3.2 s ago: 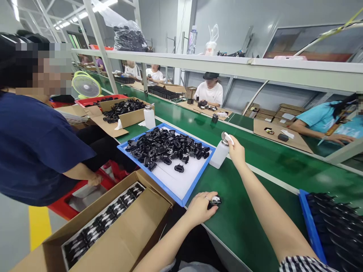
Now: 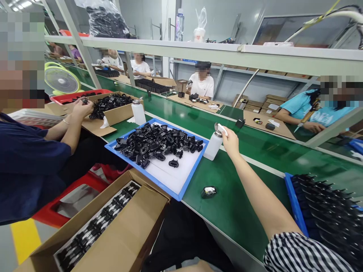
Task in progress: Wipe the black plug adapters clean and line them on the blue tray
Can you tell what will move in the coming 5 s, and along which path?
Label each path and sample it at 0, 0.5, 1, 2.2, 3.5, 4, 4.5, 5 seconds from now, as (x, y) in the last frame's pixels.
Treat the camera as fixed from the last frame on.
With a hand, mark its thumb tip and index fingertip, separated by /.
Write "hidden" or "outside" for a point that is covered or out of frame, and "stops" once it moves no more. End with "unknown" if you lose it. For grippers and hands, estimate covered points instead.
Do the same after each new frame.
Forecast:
white cleaning wipe: (222, 130) (222, 131) (222, 131) (214, 187) (237, 204) (238, 189) stops
black two-pin plug cap: (174, 163) (174, 163) (174, 163) (174, 163) (174, 163) (174, 164) (195, 173) (215, 191)
right hand: (223, 131)/(219, 127) (223, 132)/(219, 127) (222, 131)/(218, 127) (216, 188)/(210, 182) (240, 200)/(234, 194) (242, 188)/(249, 179) (233, 193)/(227, 187) (217, 194)/(216, 191)

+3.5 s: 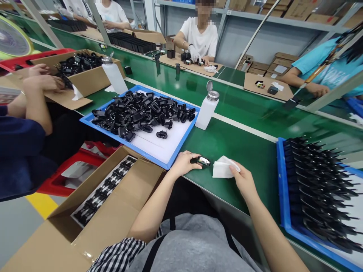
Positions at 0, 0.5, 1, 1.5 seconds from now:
white cleaning wipe: (225, 168) (227, 154) stops
black two-pin plug cap: (162, 134) (162, 135) (184, 143) (204, 158)
left hand: (202, 166)/(202, 156) (160, 140)/(163, 131) (181, 145)/(181, 143) (198, 168)/(200, 151)
right hand: (229, 164)/(223, 160) (232, 153)/(240, 145) (221, 158)/(216, 153) (205, 160)/(205, 157)

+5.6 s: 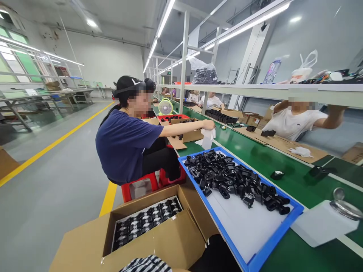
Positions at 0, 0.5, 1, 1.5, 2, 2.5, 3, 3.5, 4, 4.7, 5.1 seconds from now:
black adapter body: (277, 175) (277, 175) (277, 175) (311, 191) (360, 213) outside outside outside outside outside outside
left hand: (270, 219)/(262, 205) outside outside outside outside outside outside outside outside outside outside

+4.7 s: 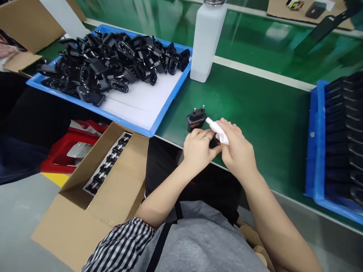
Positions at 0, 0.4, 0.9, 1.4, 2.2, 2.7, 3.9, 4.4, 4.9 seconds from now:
white cleaning wipe: (218, 131) (243, 154) (245, 114) stops
black adapter body: (214, 141) (221, 136) (222, 135) (223, 134) (218, 139) (219, 140) (219, 140) (225, 141) (233, 136)
black two-pin plug cap: hidden hidden hidden hidden hidden (151, 80) (225, 137) (229, 139) (234, 136)
left hand: (221, 141)/(217, 134) (221, 143)/(219, 131) (222, 146)/(216, 127) (219, 145)/(216, 131) (217, 147)/(220, 135) (221, 150)/(217, 133) (219, 144)/(221, 132) (217, 146)/(218, 137) unknown
right hand: (224, 136)/(216, 120) (247, 151)/(236, 140) (253, 108)/(273, 94) (246, 118)/(247, 109) (182, 71)/(175, 68) (153, 86)/(150, 82) (225, 145)/(222, 130) (226, 145)/(222, 138) (229, 144)/(224, 143)

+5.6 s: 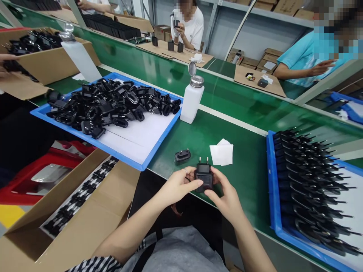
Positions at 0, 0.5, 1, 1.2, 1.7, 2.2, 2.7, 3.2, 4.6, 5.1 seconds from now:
white cleaning wipe: (222, 153) (222, 153) (222, 153) (222, 153) (222, 153) (222, 153) (222, 153) (222, 153) (222, 153) (220, 145)
black adapter body: (183, 158) (183, 158) (183, 158) (183, 158) (183, 158) (181, 157) (278, 230) outside hidden hidden
black two-pin plug cap: (183, 154) (183, 154) (183, 154) (183, 154) (183, 154) (183, 154) (292, 234) outside hidden hidden
black adapter body: (204, 180) (207, 204) (206, 219) (207, 220) (200, 182) (187, 165) (285, 261) outside hidden hidden
black two-pin plug cap: (204, 168) (207, 182) (207, 192) (208, 193) (205, 178) (189, 162) (296, 270) outside hidden hidden
left hand: (202, 181)/(203, 174) (205, 231)/(200, 183) (204, 246)/(206, 202) (205, 246)/(207, 204) (189, 196)/(195, 182) (189, 172)/(171, 140) (270, 270)/(272, 196) (206, 180)/(208, 174) (205, 181)/(202, 182) (185, 179)/(186, 182)
right hand: (204, 188)/(208, 167) (202, 219)/(216, 184) (202, 236)/(218, 202) (202, 238)/(218, 204) (195, 190)/(195, 172) (188, 179)/(194, 149) outside/(271, 204) (358, 224)/(356, 209) (256, 187)/(255, 177) (216, 139)/(219, 141)

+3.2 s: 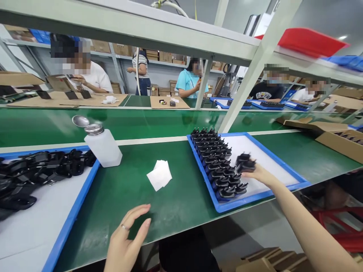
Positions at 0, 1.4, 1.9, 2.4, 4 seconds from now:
white cleaning wipe: (159, 175) (159, 175) (152, 171) (135, 167) hidden
blue tray of loose black plug caps: (34, 208) (34, 208) (34, 208) outside outside
left hand: (147, 219)/(149, 210) (149, 219)/(150, 221) (113, 244)/(119, 244) (82, 234)/(77, 237) (81, 192)/(69, 193)
right hand: (240, 169)/(239, 160) (183, 192)/(183, 181) (146, 168)/(149, 168) (128, 170)/(131, 163) unknown

